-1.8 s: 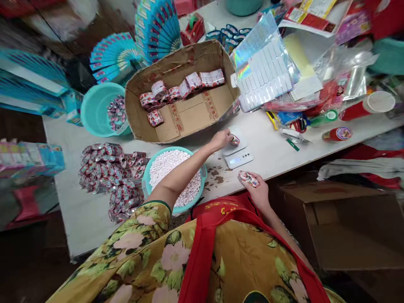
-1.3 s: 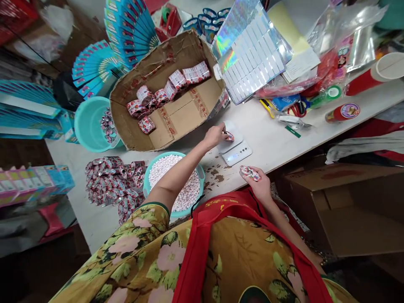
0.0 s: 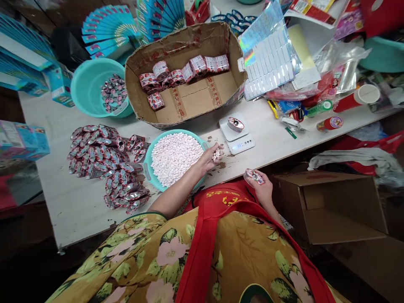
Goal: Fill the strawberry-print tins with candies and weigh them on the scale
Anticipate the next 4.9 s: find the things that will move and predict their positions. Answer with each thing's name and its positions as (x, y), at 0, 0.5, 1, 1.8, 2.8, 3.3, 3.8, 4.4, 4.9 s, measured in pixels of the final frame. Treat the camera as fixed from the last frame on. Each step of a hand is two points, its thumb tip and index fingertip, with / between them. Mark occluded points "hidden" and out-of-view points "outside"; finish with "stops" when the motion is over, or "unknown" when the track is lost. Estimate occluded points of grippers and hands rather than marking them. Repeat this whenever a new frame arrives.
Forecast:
strawberry-print tin: (235, 125) (235, 125) (235, 125) (235, 124) (148, 133) stops
strawberry-print tin: (254, 177) (264, 168) (282, 156) (268, 143) (238, 125) stops
strawberry-print tin: (211, 65) (211, 65) (211, 65) (211, 65) (211, 65) (211, 65) (211, 63) (251, 111) (253, 149)
left hand: (220, 143)/(222, 148) (233, 128)/(230, 132) (242, 124)/(237, 122) (233, 125)/(235, 128) (143, 128)/(143, 134) (147, 133)/(144, 133) (158, 145)/(162, 149) (174, 155)/(167, 153) (174, 151)/(174, 153)
right hand: (248, 178)/(253, 171) (260, 169)/(262, 163) (281, 156)/(280, 152) (265, 143)/(267, 138) (246, 125)/(253, 121) (226, 88)/(230, 83) (201, 69)/(210, 61) (244, 114)/(249, 106) (250, 152)/(251, 145)

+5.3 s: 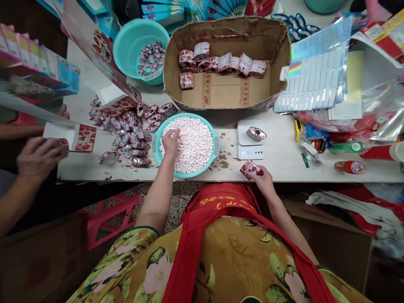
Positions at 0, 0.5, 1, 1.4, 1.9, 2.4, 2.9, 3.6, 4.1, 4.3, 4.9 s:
strawberry-print tin: (251, 170) (222, 152) (190, 146) (192, 145) (196, 142) (196, 142) (197, 142) (212, 152) (193, 150) (191, 146) (202, 143)
left hand: (178, 131)/(179, 135) (164, 124)/(173, 131) (161, 120)/(171, 132) (173, 121)/(177, 134) (182, 119)/(186, 131) (180, 119)/(187, 129) (183, 119)/(188, 127) (193, 137)/(187, 142) (163, 120)/(171, 137) (162, 123)/(173, 140) (178, 115)/(187, 134)
right hand: (247, 173)/(253, 169) (220, 153)/(229, 146) (184, 153)/(185, 139) (187, 152)/(191, 136) (191, 150)/(195, 135) (190, 151)/(195, 135) (186, 149)/(193, 132) (202, 157)/(213, 145) (184, 156)/(189, 144) (182, 153)/(185, 140) (194, 149)/(196, 136)

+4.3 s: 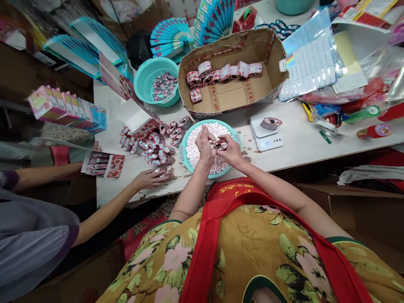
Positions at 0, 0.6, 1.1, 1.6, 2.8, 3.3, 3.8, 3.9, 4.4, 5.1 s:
strawberry-print tin: (271, 124) (271, 124) (271, 124) (271, 124) (266, 126) (165, 167) (164, 157) stops
strawberry-print tin: (220, 145) (228, 141) (284, 153) (321, 155) (299, 127) (269, 123) (269, 123) (269, 123) (269, 123) (260, 116)
left hand: (203, 124)/(210, 139) (213, 115)/(221, 131) (219, 134)/(219, 137) (280, 116)/(279, 121) (268, 125)/(269, 126) (179, 165)/(179, 166) (179, 157)/(182, 161) (181, 150)/(187, 154) (273, 119)/(273, 124) (260, 117)/(258, 121)
right hand: (217, 151)/(217, 139) (226, 145)/(225, 134) (285, 154)/(287, 147) (323, 153)/(325, 150) (300, 126)/(303, 120) (281, 124)/(286, 114) (299, 152)/(302, 150) (298, 153)/(301, 152) (306, 153)/(308, 153) (310, 100)/(311, 94)

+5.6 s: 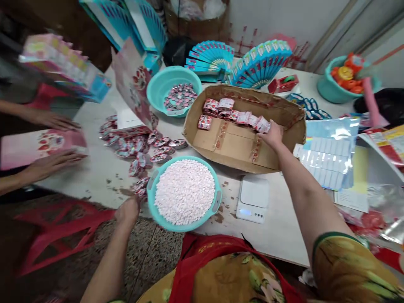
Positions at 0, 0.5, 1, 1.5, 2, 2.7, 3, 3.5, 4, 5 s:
strawberry-print tin: (263, 125) (255, 154) (244, 193) (237, 193) (199, 195) (199, 187) (198, 185) (202, 186) (215, 191) (256, 195)
left hand: (141, 197)/(141, 202) (165, 186)/(168, 186) (194, 181)/(189, 176) (190, 182)/(190, 182) (174, 181)/(178, 189) (181, 167)/(184, 177) (184, 168)/(186, 178) (190, 166)/(193, 176) (182, 163)/(186, 172) (195, 179)/(193, 181)

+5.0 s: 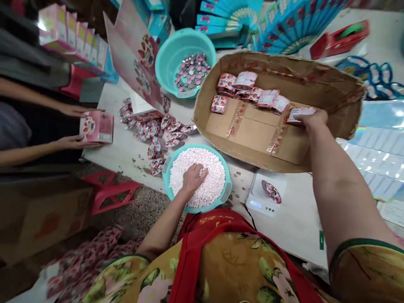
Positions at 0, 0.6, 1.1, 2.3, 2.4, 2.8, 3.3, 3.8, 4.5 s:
strawberry-print tin: hidden (218, 186) (201, 187) (201, 183) (202, 183) (206, 187) (216, 196) (208, 190) (295, 242)
left hand: (205, 169)/(203, 170) (180, 166)/(182, 170) (177, 170)/(184, 179) (187, 165)/(194, 170) (188, 167)/(195, 172) (189, 156)/(194, 160) (203, 165)/(198, 171) (193, 169)/(197, 183) (273, 196)/(268, 197)

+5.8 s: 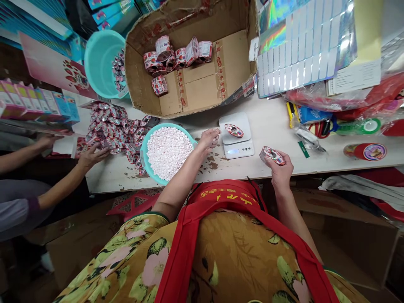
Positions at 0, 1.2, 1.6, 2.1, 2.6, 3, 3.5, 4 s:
strawberry-print tin: (234, 130) (234, 130) (229, 132) (135, 182) (147, 176) stops
strawberry-print tin: (273, 156) (273, 155) (259, 144) (236, 127) stops
left hand: (222, 129)/(219, 133) (226, 128)/(226, 134) (223, 135)/(224, 133) (136, 182)/(136, 183) (141, 175)/(147, 179) (213, 137)/(211, 140) (238, 128)/(236, 125) (230, 122)/(228, 124)
right hand: (265, 157)/(274, 152) (265, 156)/(274, 151) (250, 148)/(257, 139) (241, 136)/(252, 125) (252, 145)/(259, 140) (259, 150)/(264, 146) (274, 159)/(278, 156) (274, 158)/(277, 155)

